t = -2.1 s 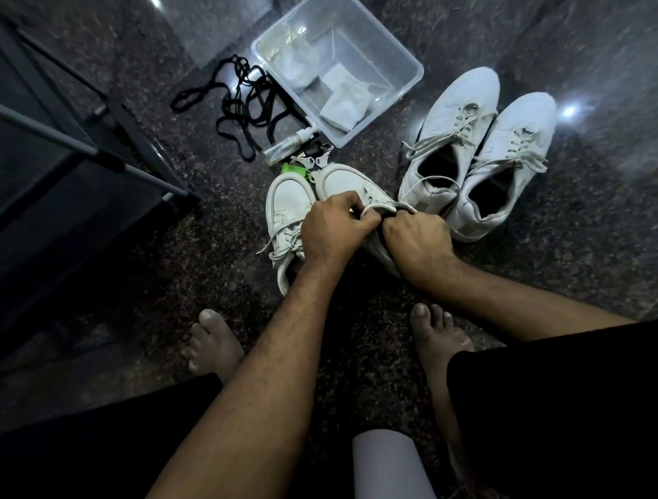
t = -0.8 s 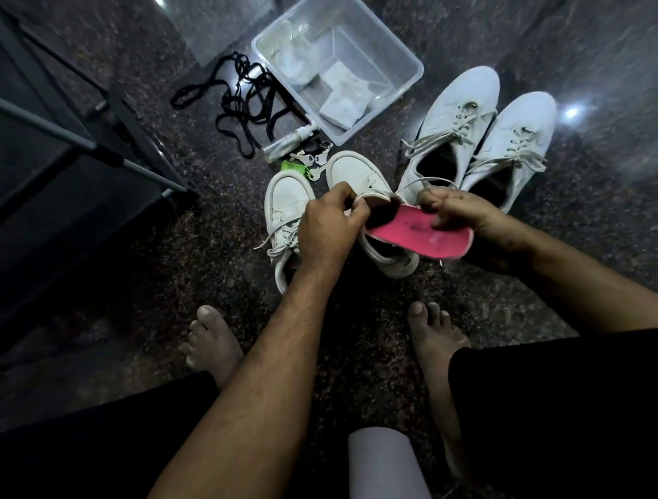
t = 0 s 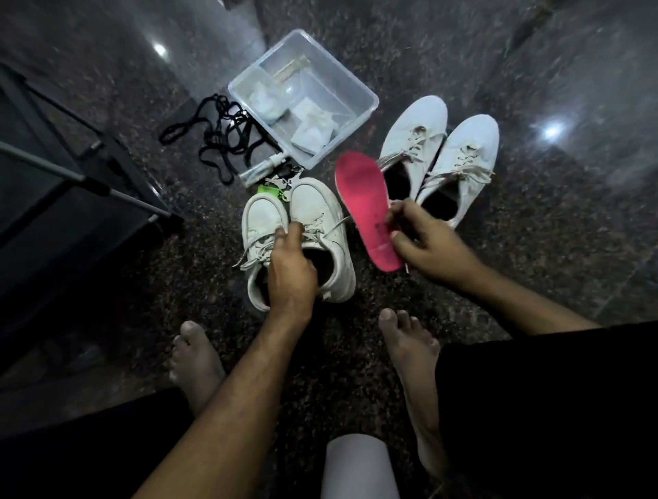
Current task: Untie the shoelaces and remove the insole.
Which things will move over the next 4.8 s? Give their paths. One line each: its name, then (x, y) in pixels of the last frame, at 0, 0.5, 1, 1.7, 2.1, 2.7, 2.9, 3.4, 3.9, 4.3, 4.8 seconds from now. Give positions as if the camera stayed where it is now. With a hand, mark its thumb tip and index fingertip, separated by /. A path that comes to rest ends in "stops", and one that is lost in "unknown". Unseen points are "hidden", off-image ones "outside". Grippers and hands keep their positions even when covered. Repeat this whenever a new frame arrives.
small off-white sneaker: (323, 237) (276, 240) (258, 244) (252, 239) stops
small off-white sneaker: (263, 245) (263, 245) (238, 260) (265, 246) (269, 250) (270, 252) (264, 256) (268, 249) (268, 249) (270, 251) (264, 254)
pink insole: (368, 210) (339, 212) (309, 215) stops
left hand: (295, 267)/(302, 231) (282, 256)/(280, 233) (217, 274)/(217, 290) (272, 286)/(270, 278) (282, 277)/(262, 259) (215, 233)/(225, 248) (178, 219)/(192, 234) (185, 240)/(198, 253) (253, 244)/(237, 244) (277, 264)/(253, 242) (154, 211)/(152, 217)
right hand: (394, 235)/(389, 225) (364, 248)/(365, 228) (295, 287)/(297, 284) (287, 275)/(292, 273) (278, 261)/(254, 237) (276, 240)/(278, 235) (273, 257)/(277, 237) (290, 258)/(275, 239) (268, 257)/(269, 243) (264, 243)/(261, 244) (293, 147)/(299, 147)

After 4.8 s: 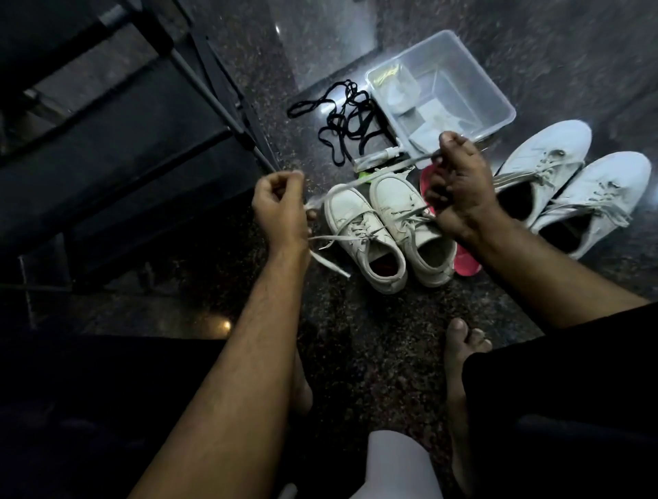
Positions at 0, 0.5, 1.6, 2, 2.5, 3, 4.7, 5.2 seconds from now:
small off-white sneaker: (365, 238) (366, 235) (354, 238) (351, 235) (353, 231) (348, 232) (345, 242) (347, 241)
left hand: (296, 173)/(290, 178) (380, 260)/(364, 230) (363, 264)/(348, 250) (365, 265)/(360, 233) (355, 239)/(355, 230) (353, 238)/(357, 230) (360, 253)/(359, 251) (360, 252)/(358, 248)
right hand: (438, 142)/(444, 143) (387, 250)/(389, 231) (373, 272)/(378, 265) (378, 265)/(364, 244) (368, 250)/(378, 249) (366, 242)/(376, 236) (367, 258)/(374, 259) unknown

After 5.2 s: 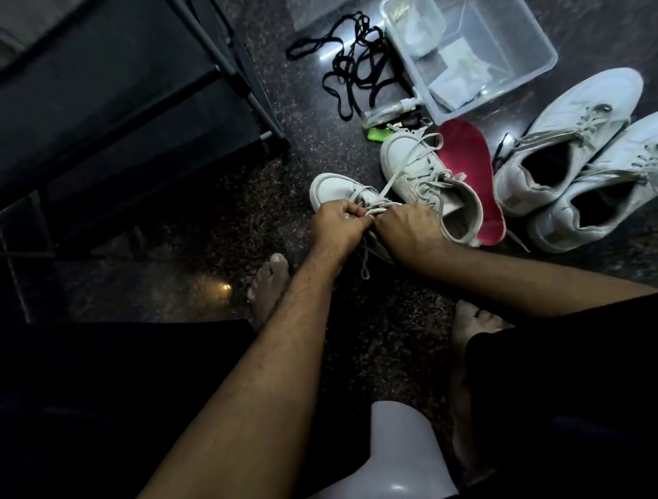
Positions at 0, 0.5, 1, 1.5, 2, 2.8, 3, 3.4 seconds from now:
small off-white sneaker: (430, 187) (430, 187) (430, 187) (430, 187) (438, 181) (365, 218) (378, 214) (370, 211)
small off-white sneaker: (361, 210) (363, 210) (375, 212) (338, 193) (325, 197) stops
pink insole: hidden hidden (412, 223) (436, 227) (524, 152) (468, 194) (486, 241) (486, 241)
left hand: (369, 220)/(367, 217) (374, 216)/(367, 216) (379, 205)/(372, 195) (327, 198)/(326, 188) (447, 218)/(439, 199) (351, 210)/(354, 202) (393, 188)/(402, 172) (489, 195)/(482, 190)

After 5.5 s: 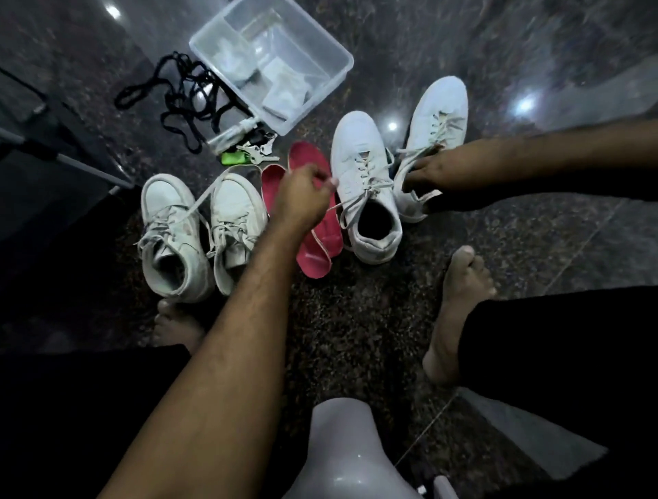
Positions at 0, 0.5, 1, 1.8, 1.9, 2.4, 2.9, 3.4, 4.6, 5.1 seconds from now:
large white sneaker: (366, 187) (363, 192) (358, 200) (363, 196) (363, 194) (360, 195) (361, 195) (359, 194) (354, 187) (353, 186)
large white sneaker: hidden (422, 156) (426, 134) stops
left hand: (332, 180)/(328, 187) (327, 152)/(336, 170) (324, 187)/(308, 186) (346, 157)/(332, 146) (335, 136)/(328, 133) (375, 203)/(367, 196) (281, 119)/(293, 131) (368, 199)/(348, 190) (333, 167)/(313, 180) (238, 133)/(249, 142)

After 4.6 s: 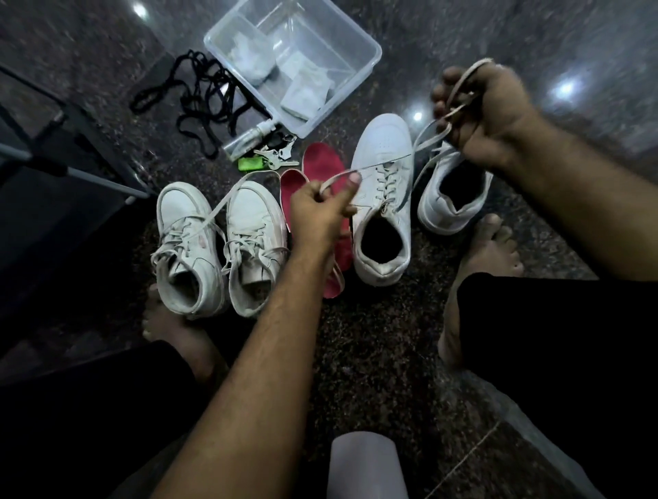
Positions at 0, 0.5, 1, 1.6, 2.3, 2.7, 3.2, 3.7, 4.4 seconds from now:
large white sneaker: (382, 200) (381, 198) (382, 198) (379, 184) (375, 180) (375, 189) (372, 184) (373, 181) (377, 181)
left hand: (358, 176)/(336, 192) (253, 142)/(265, 149) (391, 209)/(377, 193) (360, 198)/(349, 195) (366, 203)/(369, 175) (367, 223)/(372, 199) (371, 237)/(372, 193) (395, 238)/(376, 193) (408, 236)/(385, 190)
right hand: (458, 85)/(447, 78) (408, 166)/(408, 148) (387, 219)/(386, 188) (414, 180)/(410, 167) (395, 192)/(393, 185) (389, 193)/(396, 188) (382, 230)/(392, 231) (397, 232)/(410, 224) (412, 194)/(415, 199)

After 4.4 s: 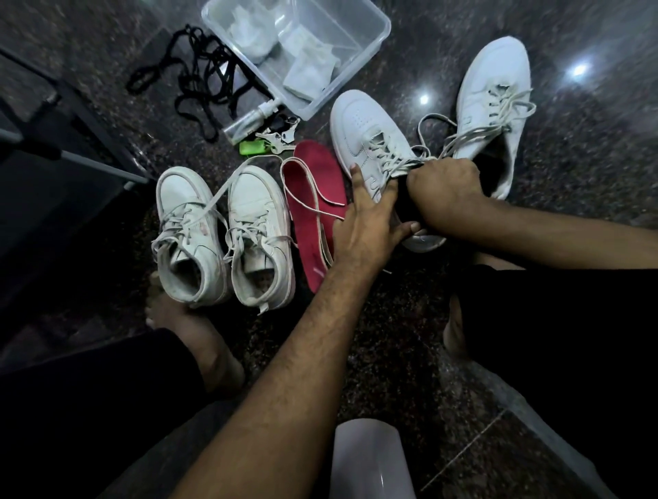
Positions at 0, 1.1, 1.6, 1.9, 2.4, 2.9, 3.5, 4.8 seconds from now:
large white sneaker: (385, 167) (378, 160) (369, 120) (364, 122) (375, 125) stops
large white sneaker: (491, 118) (491, 118) (491, 118) (491, 118) (491, 118) (497, 153) (473, 189) (470, 190)
black insole: hidden (412, 194) (429, 201) (430, 231) (396, 338) stops
left hand: (416, 224)/(393, 176) (407, 226)/(390, 173) (372, 184)/(369, 162) (386, 164)/(376, 128) (364, 215)/(399, 177) (430, 198)/(446, 169) (464, 195)/(447, 192) (456, 172)/(442, 189)
right hand: (421, 180)/(424, 186) (420, 174)/(416, 167) (452, 184)/(467, 182) (480, 263)/(486, 277) (483, 201)/(471, 199) (459, 226)/(483, 237) (485, 190)/(466, 179) (494, 177)/(468, 161)

